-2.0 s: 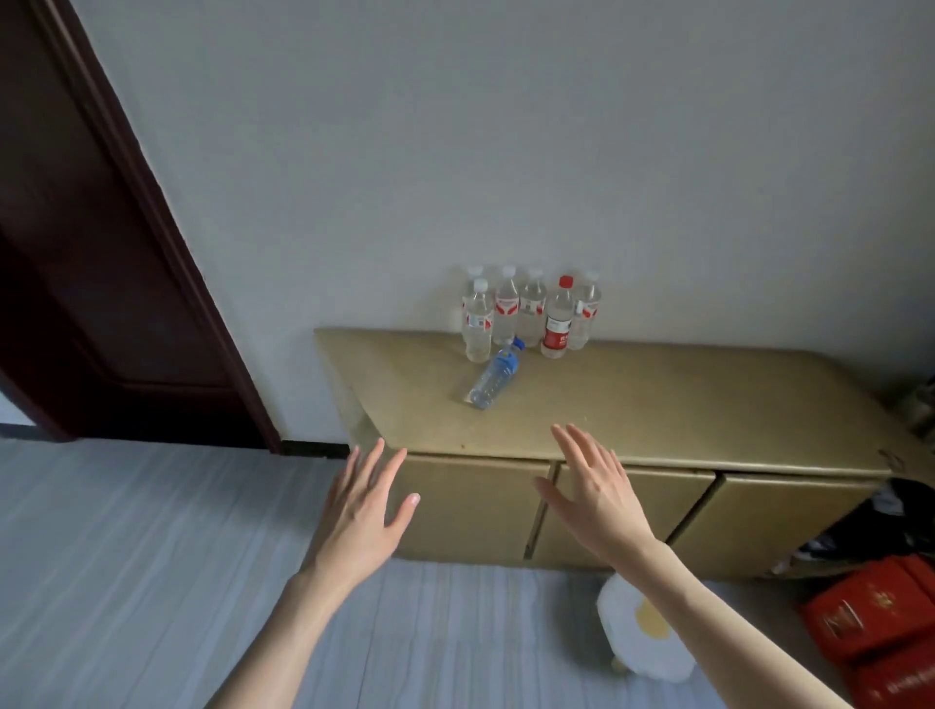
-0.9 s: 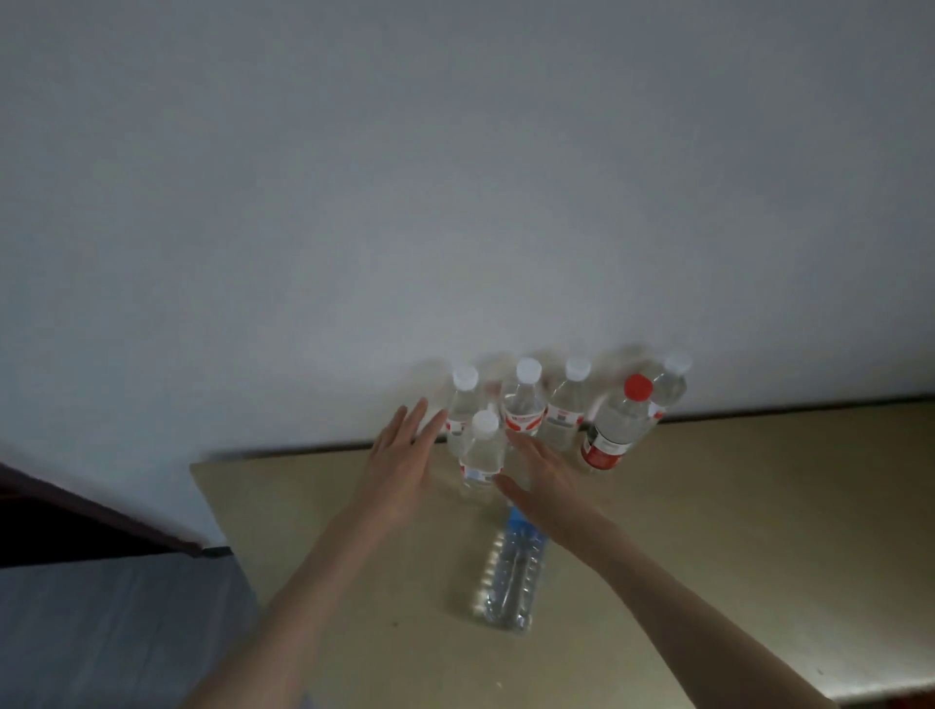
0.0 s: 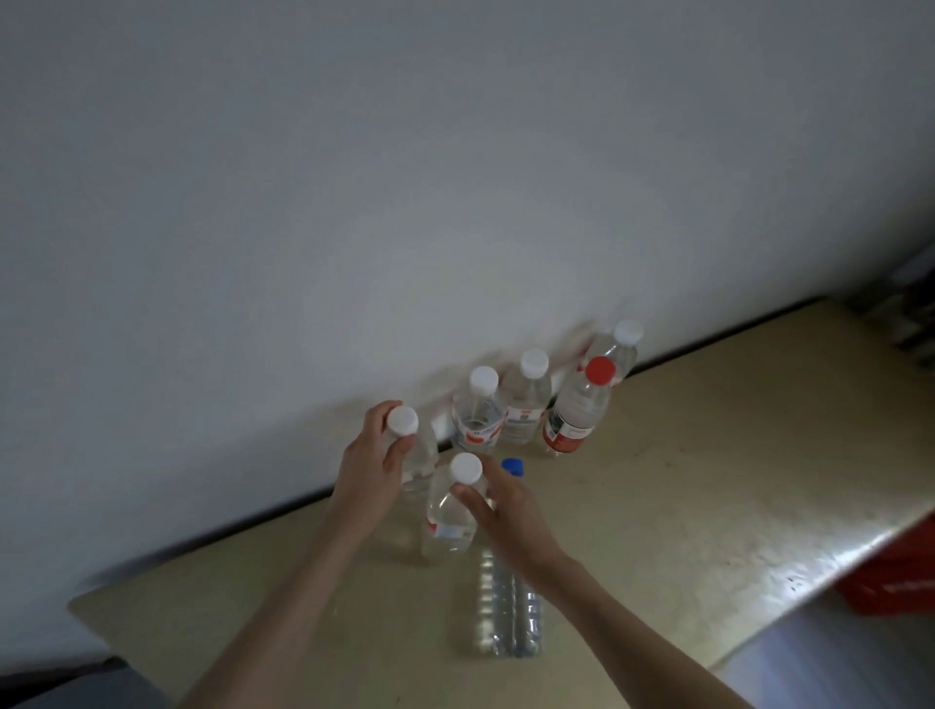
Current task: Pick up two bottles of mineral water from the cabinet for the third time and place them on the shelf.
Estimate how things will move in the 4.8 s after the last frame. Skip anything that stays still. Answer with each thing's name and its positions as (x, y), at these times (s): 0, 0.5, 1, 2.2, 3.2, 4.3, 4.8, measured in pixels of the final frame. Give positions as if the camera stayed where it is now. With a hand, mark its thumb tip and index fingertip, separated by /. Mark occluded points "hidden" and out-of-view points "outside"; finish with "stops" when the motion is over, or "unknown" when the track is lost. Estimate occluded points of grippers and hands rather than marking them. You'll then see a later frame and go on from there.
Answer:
white-capped water bottle with red and white label: (413, 455) (523, 565) outside hidden hidden hidden hidden
white-capped water bottle with red and white label: (453, 512) (655, 619) hidden hidden hidden hidden hidden
left hand: (411, 432)/(402, 405) (582, 463)/(587, 449) unknown
right hand: (446, 484)/(452, 462) (788, 572)/(726, 532) unknown

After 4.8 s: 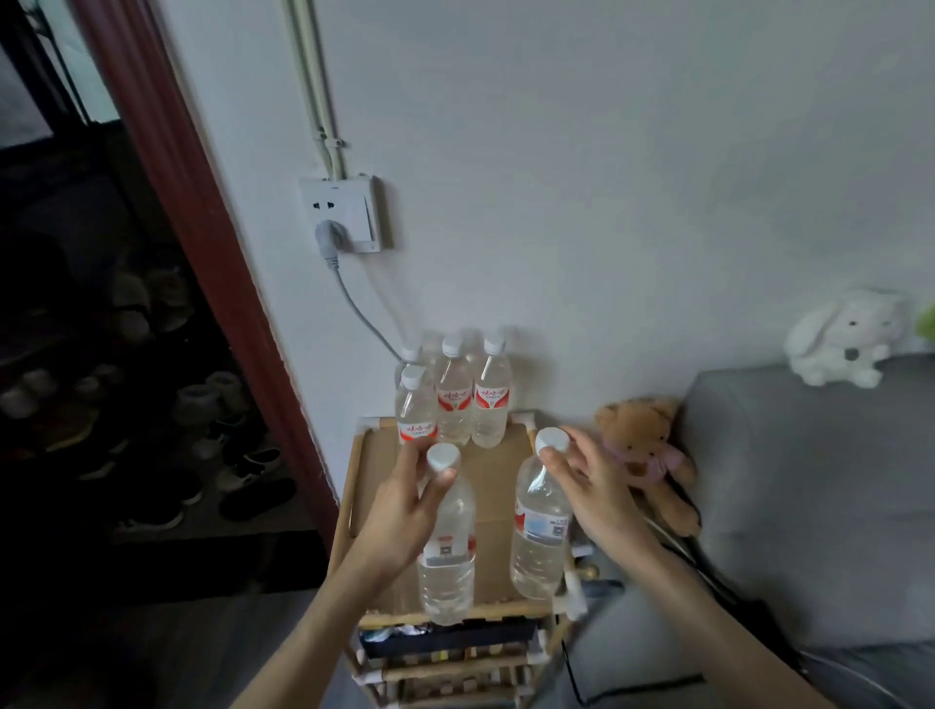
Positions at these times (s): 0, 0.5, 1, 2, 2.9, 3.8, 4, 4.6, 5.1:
white-capped water bottle with red and white label: (447, 538) (482, 416) (476, 413) (468, 416) (465, 410) stops
white-capped water bottle with red and white label: (542, 519) (533, 385) (523, 375) (515, 382) (514, 382) (502, 370) (503, 370) (514, 364) (514, 364)
left hand: (463, 457)/(451, 436) (477, 391)/(471, 376) (471, 387)/(488, 372) (460, 386)/(480, 370) (470, 387)/(480, 368) (463, 376)/(475, 362) (465, 376)/(476, 360) (460, 396)/(465, 364) (410, 453)/(390, 406)
right hand: (539, 449)/(543, 427) (512, 389)/(512, 377) (517, 395)/(502, 365) (514, 386)/(501, 367) (507, 393)/(500, 375) (493, 384)/(479, 348) (492, 384)/(479, 348) (491, 386)/(483, 332) (449, 430)/(432, 375)

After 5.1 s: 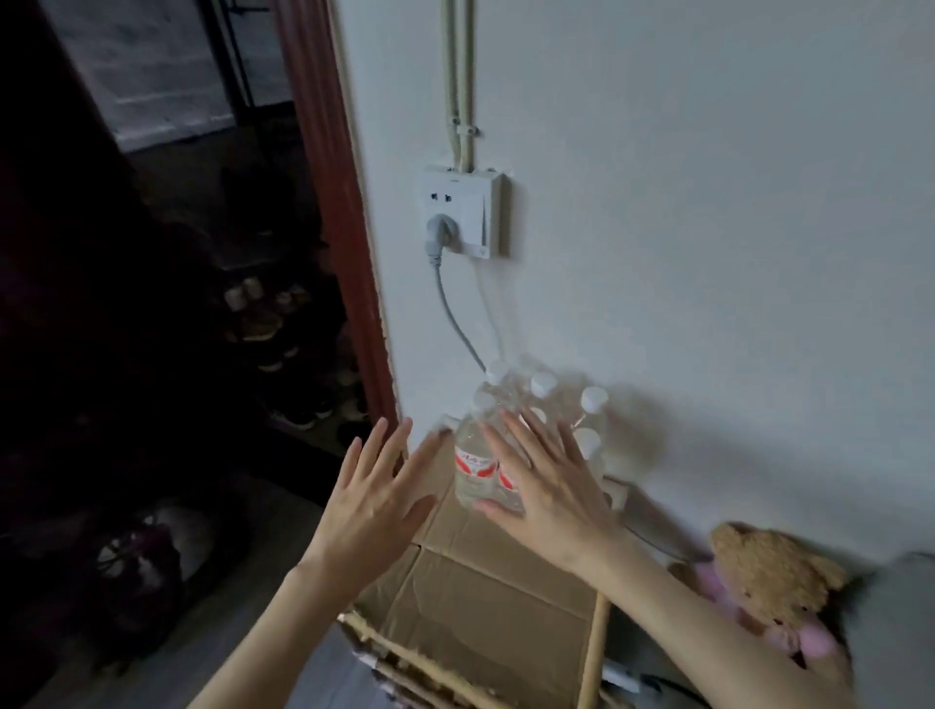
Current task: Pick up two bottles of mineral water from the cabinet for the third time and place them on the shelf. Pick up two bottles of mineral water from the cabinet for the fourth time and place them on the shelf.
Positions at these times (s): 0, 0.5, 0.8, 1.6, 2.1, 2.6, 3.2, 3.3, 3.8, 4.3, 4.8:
left hand: (431, 498)/(430, 437) outside unknown
right hand: (475, 496)/(487, 421) outside unknown

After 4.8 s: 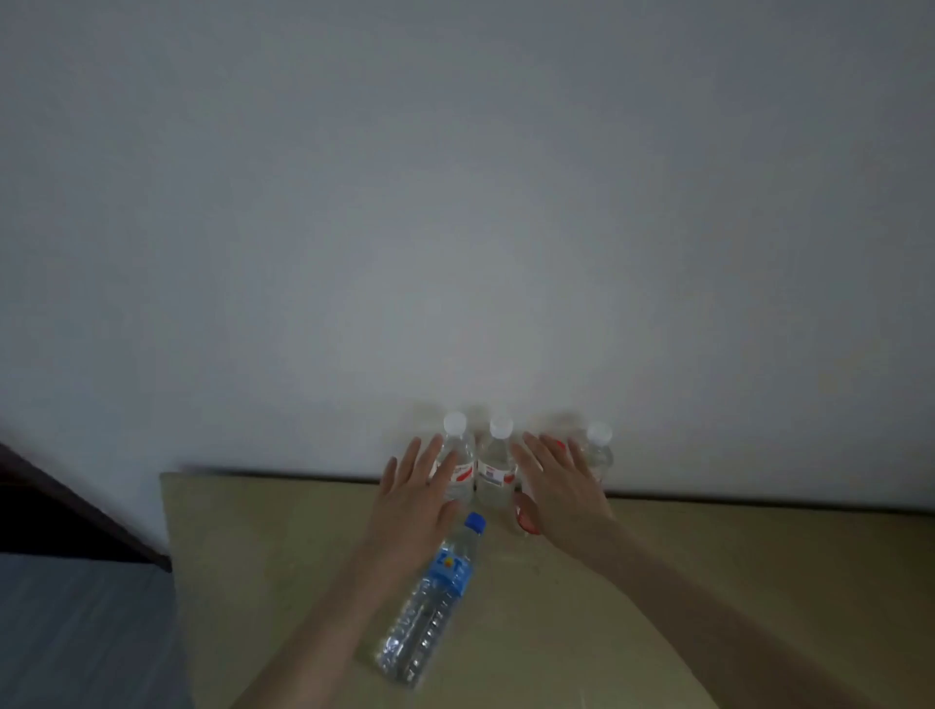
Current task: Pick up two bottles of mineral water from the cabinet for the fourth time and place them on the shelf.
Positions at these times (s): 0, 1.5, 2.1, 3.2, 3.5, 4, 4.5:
white-capped water bottle with red and white label: (457, 460) (478, 480) outside hidden hidden hidden hidden
white-capped water bottle with red and white label: (497, 465) (558, 504) outside hidden hidden hidden hidden
left hand: (455, 488)/(457, 437) (507, 410)/(520, 385) unknown
right hand: (517, 514)/(518, 456) (586, 462)/(602, 428) unknown

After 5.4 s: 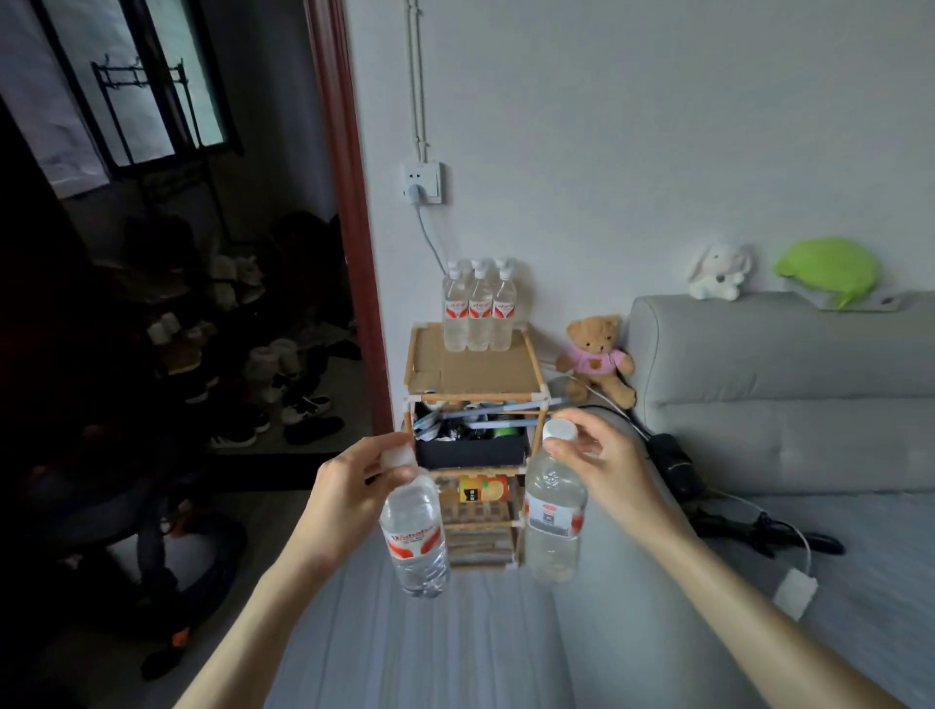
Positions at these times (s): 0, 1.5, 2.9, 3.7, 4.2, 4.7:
white-capped water bottle with red and white label: (413, 531) (456, 321) stops
white-capped water bottle with red and white label: (554, 506) (487, 319) stops
left hand: (412, 470)/(414, 437) (460, 287)/(461, 276) (455, 293)/(458, 281) (460, 286)/(460, 277) (462, 285)/(463, 276) (462, 298)/(453, 283)
right hand: (543, 444)/(544, 423) (480, 284)/(485, 279) (485, 290)/(489, 280) (480, 291)/(482, 283) (478, 286)/(484, 281) (485, 303)/(492, 290)

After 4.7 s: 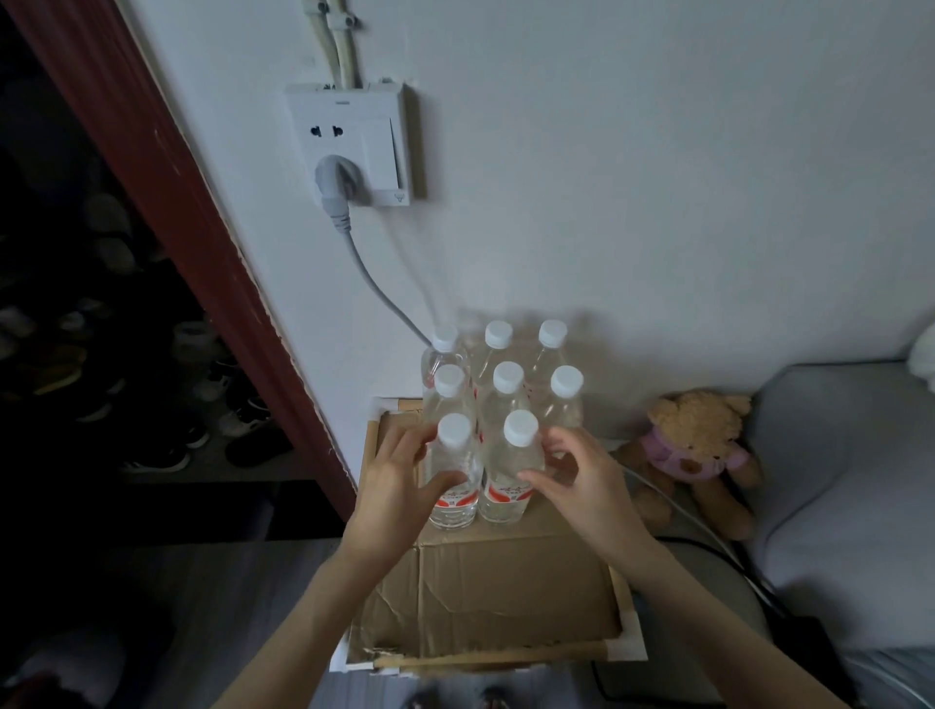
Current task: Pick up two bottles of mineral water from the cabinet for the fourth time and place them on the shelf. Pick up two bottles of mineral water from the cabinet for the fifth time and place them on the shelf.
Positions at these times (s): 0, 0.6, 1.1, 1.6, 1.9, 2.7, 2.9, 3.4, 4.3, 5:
left hand: (464, 473)/(443, 422) (467, 489)/(447, 427) (395, 538)/(342, 436) unknown
right hand: (518, 479)/(533, 431) (503, 493)/(531, 430) (469, 479)/(461, 373) unknown

